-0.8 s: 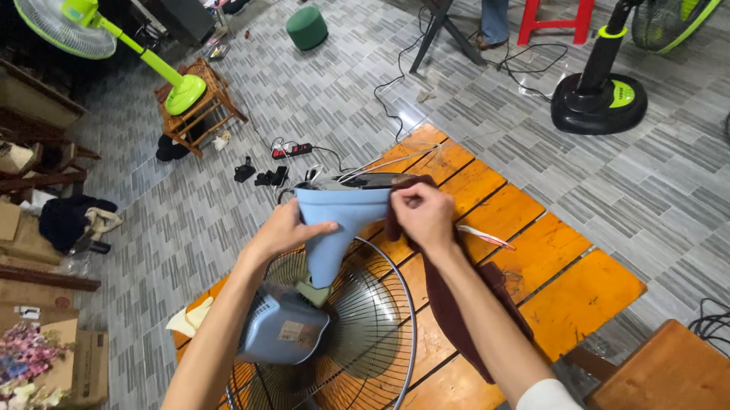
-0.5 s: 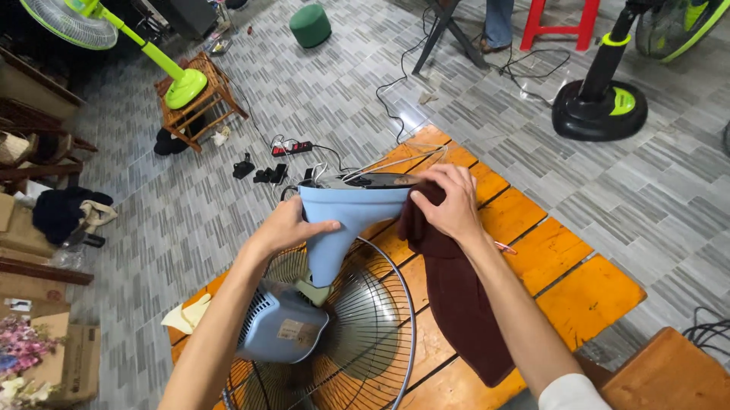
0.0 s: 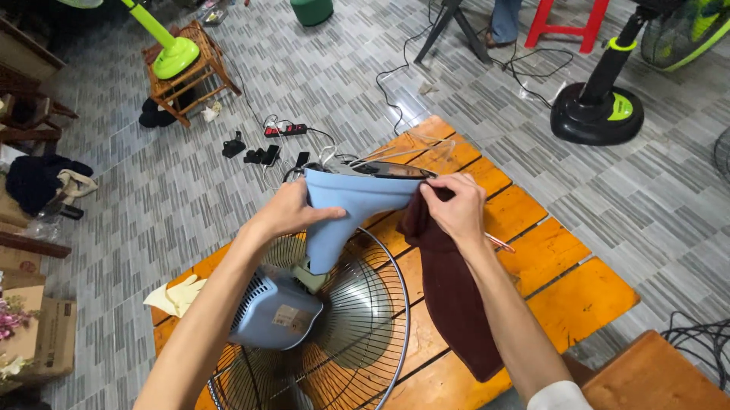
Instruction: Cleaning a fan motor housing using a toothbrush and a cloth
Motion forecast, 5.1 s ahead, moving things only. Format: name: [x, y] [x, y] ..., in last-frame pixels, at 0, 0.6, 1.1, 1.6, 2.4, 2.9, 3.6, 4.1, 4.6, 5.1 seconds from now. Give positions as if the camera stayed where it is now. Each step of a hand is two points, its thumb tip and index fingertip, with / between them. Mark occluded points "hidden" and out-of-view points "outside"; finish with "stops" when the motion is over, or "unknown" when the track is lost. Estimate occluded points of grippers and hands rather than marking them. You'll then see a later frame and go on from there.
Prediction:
light blue table fan: [316, 271] [315, 272] [322, 269] [321, 264] [324, 263] [315, 267] [304, 270] [296, 277] [293, 285] [300, 276]
dark maroon cloth: [448, 277] [449, 278] [440, 274] [476, 287] [455, 273] [429, 263] [410, 277] [397, 275] [394, 277] [400, 277]
left hand: [348, 210]/[314, 198] [347, 209]/[315, 198] [347, 202]/[324, 193] [341, 192]/[317, 194] [348, 183]/[321, 186] [336, 192]/[310, 193] [324, 194]/[299, 196] stops
right hand: [422, 186]/[425, 183] [418, 190]/[423, 187] [451, 189]/[450, 186] [414, 229]/[439, 206] [415, 202]/[435, 199] [363, 226]/[364, 211] [343, 272]/[337, 259] [314, 272]/[306, 264] [316, 282]/[306, 271] [318, 274]/[316, 266]

